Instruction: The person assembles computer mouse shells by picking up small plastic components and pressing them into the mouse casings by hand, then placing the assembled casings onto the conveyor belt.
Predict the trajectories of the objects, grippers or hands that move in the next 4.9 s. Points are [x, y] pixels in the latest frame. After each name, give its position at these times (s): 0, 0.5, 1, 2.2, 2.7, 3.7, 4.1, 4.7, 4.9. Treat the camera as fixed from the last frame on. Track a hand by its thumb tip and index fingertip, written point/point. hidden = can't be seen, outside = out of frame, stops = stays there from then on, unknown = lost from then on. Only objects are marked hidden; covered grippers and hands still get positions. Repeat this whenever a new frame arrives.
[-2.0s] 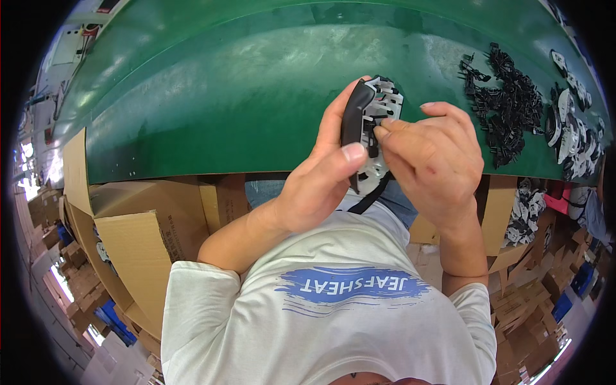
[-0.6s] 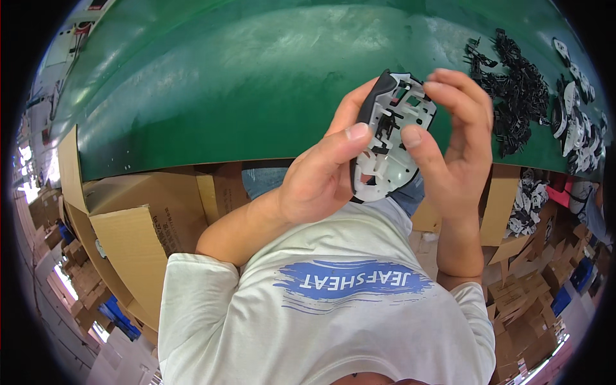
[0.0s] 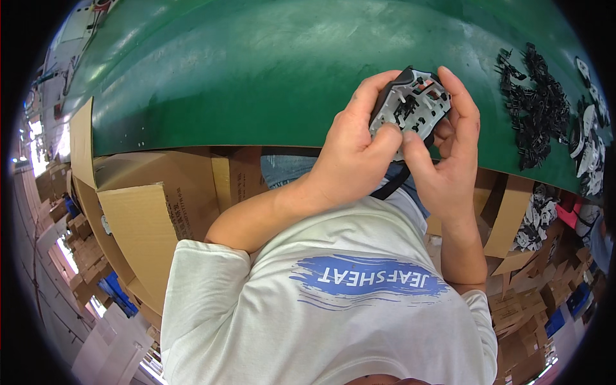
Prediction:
black and white mouse shell: [409, 108] [402, 108] [397, 121] [387, 96] [351, 105] [153, 282] hidden hidden hidden
small black plastic insert: [406, 107] [400, 105] [393, 130] hidden hidden hidden hidden hidden hidden
left hand: [391, 126]/[400, 77] [382, 125]/[390, 82] [394, 102]/[399, 66] [372, 62]/[386, 43] [321, 80]/[341, 62] [132, 286]/[138, 285] [76, 219]/[73, 214] outside outside
right hand: [411, 134]/[436, 73] [406, 123]/[424, 68] [424, 140]/[413, 54] [397, 148]/[379, 119] [363, 163]/[341, 126] [484, 37]/[478, 22] [441, 28]/[436, 15] [465, 48]/[457, 30] [452, 54]/[453, 42]

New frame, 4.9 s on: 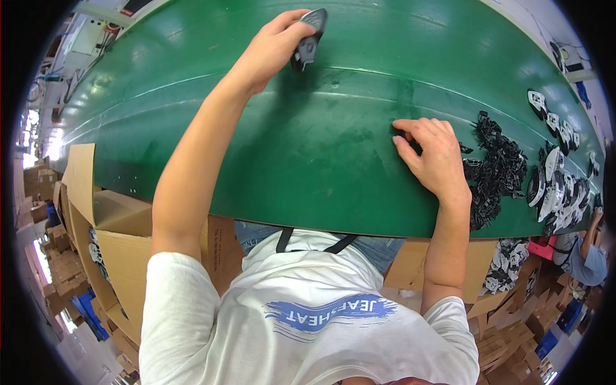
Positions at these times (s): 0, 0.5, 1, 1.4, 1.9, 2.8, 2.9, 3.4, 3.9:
black and white mouse shell: [308, 40] [300, 181] [324, 209] [319, 199] [328, 203] [335, 211] [335, 207] [331, 197] [324, 194]
small black plastic insert: [404, 136] [325, 184] [347, 181] [333, 193] [335, 198] [334, 207] [335, 202] [327, 200] [323, 194]
left hand: [308, 26]/[310, 20] [269, 170]/[309, 131] [274, 194]/[330, 155] [283, 205]/[326, 154] [306, 232]/[330, 158] [319, 232]/[336, 164] [324, 228]/[330, 160] [323, 214]/[319, 168] [317, 209]/[315, 164]
right hand: [399, 140]/[401, 129] [331, 192]/[338, 179] [361, 182]/[367, 167] [339, 198]/[352, 195] [335, 203]/[346, 206] [347, 224]/[359, 171] [346, 221]/[361, 167] [339, 213]/[343, 164] [338, 209]/[338, 157]

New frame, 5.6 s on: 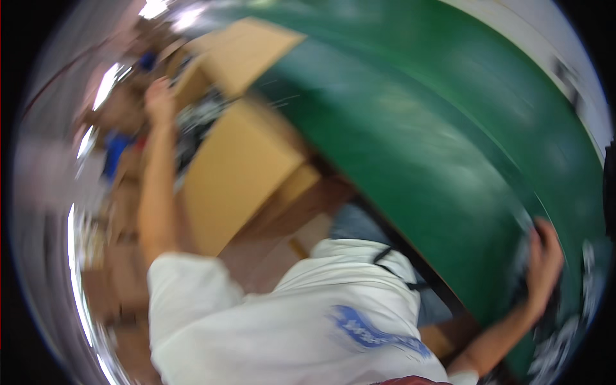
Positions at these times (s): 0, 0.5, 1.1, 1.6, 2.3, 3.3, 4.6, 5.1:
black and white mouse shell: [583, 265] [583, 265] [580, 227] [511, 200] [488, 227] [483, 241] [377, 127] [177, 128]
small black plastic insert: hidden [526, 207] [523, 203] [519, 198] [494, 225] [482, 240] [380, 125] hidden
small black plastic insert: hidden hidden hidden hidden hidden hidden [491, 288] [499, 224]
left hand: [161, 84]/[159, 79] [561, 179]/[571, 171] [574, 225]/[585, 210] [500, 187]/[518, 171] [476, 229]/[497, 202] [464, 242]/[488, 218] [351, 113]/[370, 97] [174, 110]/[182, 109]
right hand: [533, 231]/[535, 221] [526, 215]/[529, 208] [517, 221]/[521, 212] [525, 208]/[538, 203] [494, 230]/[503, 232] [475, 252]/[511, 231] [488, 279]/[495, 272] [495, 222]/[501, 213]

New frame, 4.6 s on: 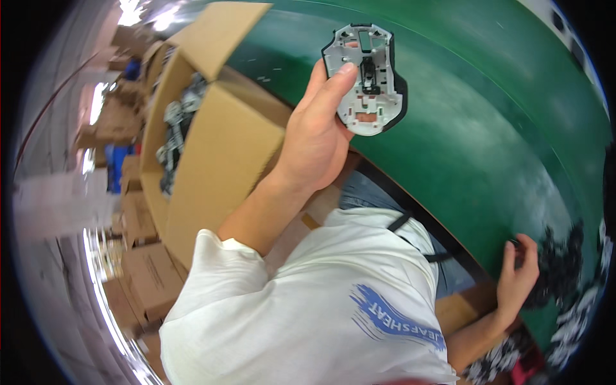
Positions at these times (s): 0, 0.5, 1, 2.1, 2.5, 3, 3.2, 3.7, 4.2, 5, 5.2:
black and white mouse shell: [366, 79] [164, 128] hidden hidden hidden hidden hidden hidden hidden hidden hidden
black and white mouse shell: [602, 239] [602, 239] [602, 239] [576, 108] hidden [562, 150] [562, 151] [558, 150] [556, 150] [551, 149] [546, 140]
small black plastic insert: [517, 252] [519, 180] hidden [539, 167] [591, 121] [564, 152] [563, 148] [556, 147] [554, 147] [548, 147] [542, 139]
left hand: [330, 66]/[350, 47] [156, 111]/[165, 108] outside [561, 77]/[562, 80] [556, 51]/[576, 81] [552, 127]/[558, 135] [554, 130]/[559, 139] [553, 136]/[555, 139] [550, 135]/[551, 137] [542, 154]/[547, 132] [533, 143]/[541, 127]
right hand: [513, 242]/[520, 234] [514, 177]/[520, 167] [511, 169]/[516, 159] [535, 167]/[534, 161] [587, 122]/[585, 118] [565, 160]/[570, 163] [564, 154]/[570, 159] [557, 157]/[560, 158] [558, 156]/[561, 155] [553, 155]/[570, 141] [543, 154]/[563, 133]

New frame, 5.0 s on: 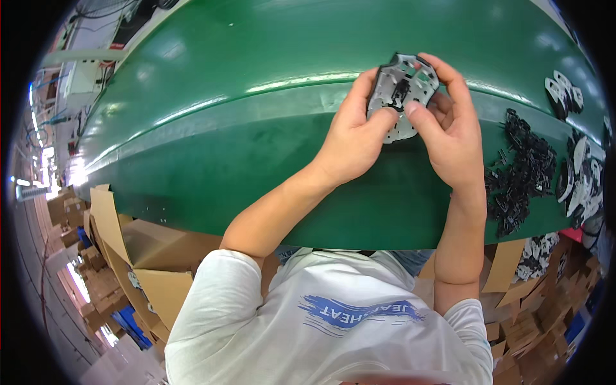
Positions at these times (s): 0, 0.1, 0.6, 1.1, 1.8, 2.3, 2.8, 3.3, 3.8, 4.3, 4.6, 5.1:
black and white mouse shell: [401, 97] [389, 91] [388, 92] [309, 157] [127, 298] hidden hidden hidden hidden hidden hidden hidden
small black plastic insert: [399, 94] [387, 91] [386, 90] [311, 149] hidden hidden hidden hidden hidden hidden hidden hidden
black and white mouse shell: [556, 98] [556, 98] [556, 98] [556, 98] [556, 98] [556, 98] [556, 98] [523, 75] [514, 70] [361, 5] outside outside
small black plastic insert: hidden hidden hidden hidden hidden hidden hidden hidden hidden [404, 86] outside outside
left hand: [394, 111]/[391, 72] [378, 107]/[379, 75] [372, 104]/[375, 77] [299, 170]/[288, 120] [112, 289]/[102, 288] [96, 228]/[83, 221] [535, 97]/[546, 77] [499, 77]/[510, 50] [511, 85]/[517, 54] [342, 6]/outside outside outside
right hand: [409, 101]/[424, 57] [397, 109]/[409, 57] [392, 104]/[405, 54] [360, 182]/[357, 98] [457, 148]/[457, 140] [385, 161]/[386, 152] [397, 141]/[399, 126] [411, 142]/[409, 129] [408, 141]/[406, 122] [419, 88]/[425, 74] outside outside

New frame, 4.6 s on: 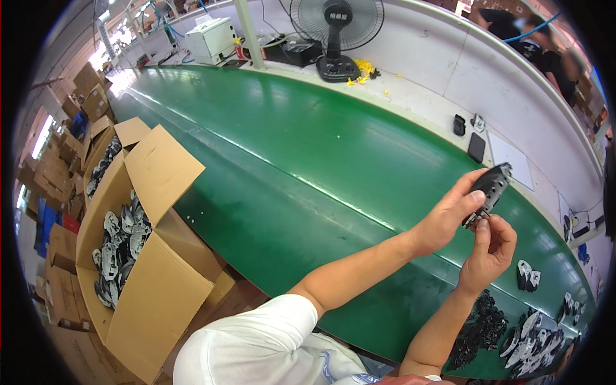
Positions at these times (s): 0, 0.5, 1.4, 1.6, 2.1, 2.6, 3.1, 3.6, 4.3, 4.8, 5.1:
black and white mouse shell: [487, 194] [486, 207] [483, 227] [481, 225] [481, 215] [475, 212] [435, 216] [187, 226] [115, 223] hidden hidden
small black plastic insert: [480, 218] [487, 216] [484, 223] [479, 222] [480, 215] [473, 211] [436, 213] hidden hidden hidden hidden
left hand: [477, 192]/[487, 171] [474, 196]/[489, 189] [474, 213]/[486, 213] [460, 196]/[488, 206] [469, 225]/[479, 197] [459, 217]/[470, 195] [426, 219]/[430, 194] [178, 232]/[173, 204] [115, 226]/[105, 218] [136, 240]/[124, 209] [152, 224]/[135, 199]
right hand: [481, 223]/[491, 218] [489, 228]/[502, 222] [488, 231]/[498, 226] [498, 225]/[511, 214] [480, 233]/[507, 205] [471, 223]/[499, 194] [463, 249]/[490, 205] [458, 311]/[467, 292] [468, 304]/[469, 300] [455, 280]/[456, 272] [423, 279]/[424, 270]

